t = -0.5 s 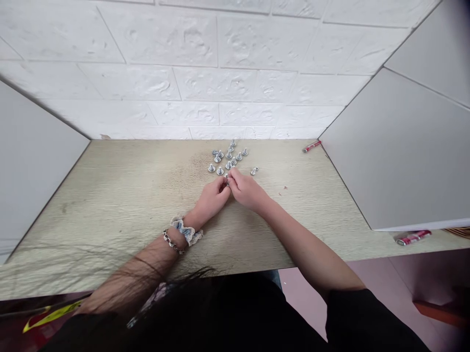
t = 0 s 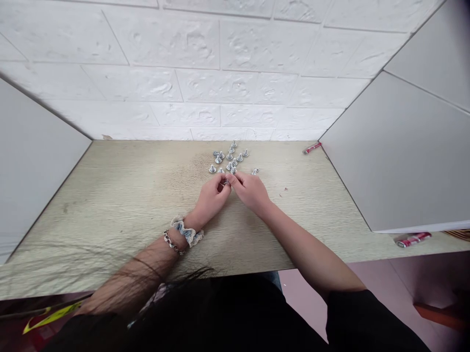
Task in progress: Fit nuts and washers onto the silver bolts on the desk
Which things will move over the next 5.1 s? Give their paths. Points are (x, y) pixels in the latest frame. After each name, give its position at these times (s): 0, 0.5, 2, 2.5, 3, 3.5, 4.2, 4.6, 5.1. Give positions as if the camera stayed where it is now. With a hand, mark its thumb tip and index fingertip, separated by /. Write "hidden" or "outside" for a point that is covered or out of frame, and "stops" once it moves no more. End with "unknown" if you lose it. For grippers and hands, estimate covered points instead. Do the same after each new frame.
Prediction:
left hand: (229, 183)/(231, 183) (228, 177)/(230, 180) (228, 178)/(228, 193) (227, 182)/(228, 195) (227, 182)/(228, 195) (228, 182)/(229, 195) (229, 183)/(229, 195) (228, 183)/(229, 195) (230, 181)/(230, 191)
right hand: (228, 176)/(237, 189) (230, 176)/(233, 184) (230, 186)/(229, 188) (229, 186)/(228, 189) (230, 186)/(228, 189) (230, 186)/(227, 189) (230, 186)/(227, 189) (230, 186)/(227, 190) (231, 181)/(231, 186)

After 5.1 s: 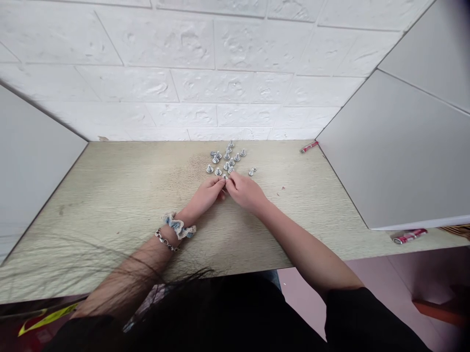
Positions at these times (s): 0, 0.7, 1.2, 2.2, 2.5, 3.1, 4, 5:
left hand: (227, 181)/(227, 191) (225, 177)/(225, 182) (226, 180)/(229, 179) (225, 179)/(225, 184) stops

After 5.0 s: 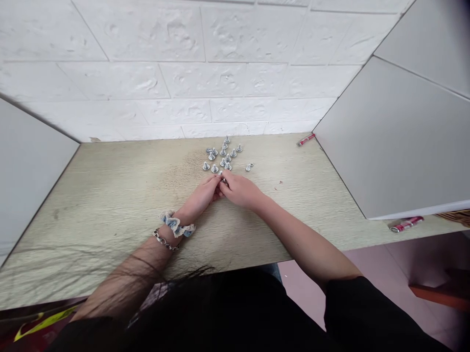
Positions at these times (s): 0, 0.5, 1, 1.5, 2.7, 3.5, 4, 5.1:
left hand: (224, 177)/(224, 183) (220, 175)/(222, 179) (217, 172)/(218, 175) (215, 172)/(217, 176) (223, 175)/(221, 180) (225, 178)/(224, 183) (224, 179)/(224, 183) (228, 182)/(230, 182)
right hand: (221, 182)/(221, 184) (216, 182)/(219, 181) (219, 180)/(216, 177) (221, 180)/(214, 176) (222, 184)/(219, 183) stops

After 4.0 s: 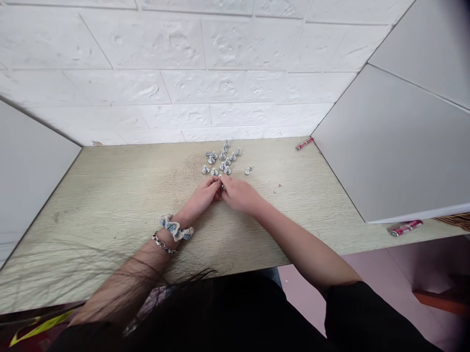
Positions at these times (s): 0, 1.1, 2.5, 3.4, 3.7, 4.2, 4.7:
left hand: (223, 183)/(224, 186) (227, 185)/(229, 185) (219, 177)/(219, 184) (218, 175)/(218, 184) (220, 177)/(219, 189) stops

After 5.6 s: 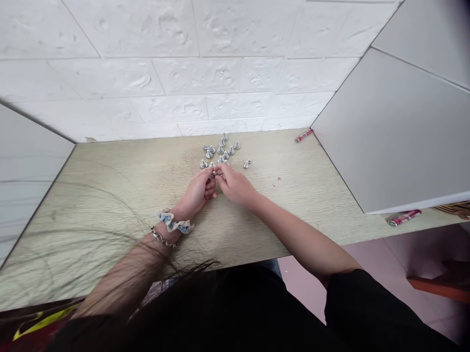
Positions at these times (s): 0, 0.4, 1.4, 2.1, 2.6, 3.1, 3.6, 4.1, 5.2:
left hand: (216, 169)/(217, 176) (215, 170)/(216, 176) (226, 178)/(226, 179) (228, 181)/(229, 181) (226, 180)/(227, 183) stops
right hand: (218, 177)/(212, 171) (219, 178)/(209, 172) (221, 183)/(216, 178) (222, 187)/(217, 180) (222, 186)/(218, 179) (220, 184)/(214, 180) (220, 184)/(213, 180) (220, 185)/(216, 182) (218, 188)/(216, 182)

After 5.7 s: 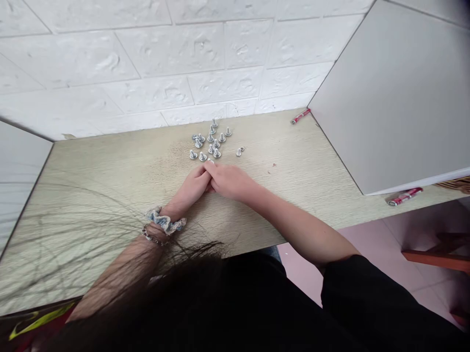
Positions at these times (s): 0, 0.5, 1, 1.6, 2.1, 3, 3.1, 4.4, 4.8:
left hand: (216, 171)/(218, 175) (215, 171)/(215, 177) (207, 169)/(210, 171) (208, 164)/(210, 168) (206, 169)/(209, 168) (210, 165)/(212, 162) (214, 170)/(213, 163) (203, 161)/(207, 161) (208, 162)/(207, 166)
right hand: (210, 179)/(206, 174) (211, 178)/(207, 173) (207, 173)/(200, 168) (207, 169)/(199, 165) (207, 169)/(200, 165) (207, 160)/(215, 167) (208, 161)/(216, 169) (206, 171)/(199, 167) (208, 171)/(205, 172)

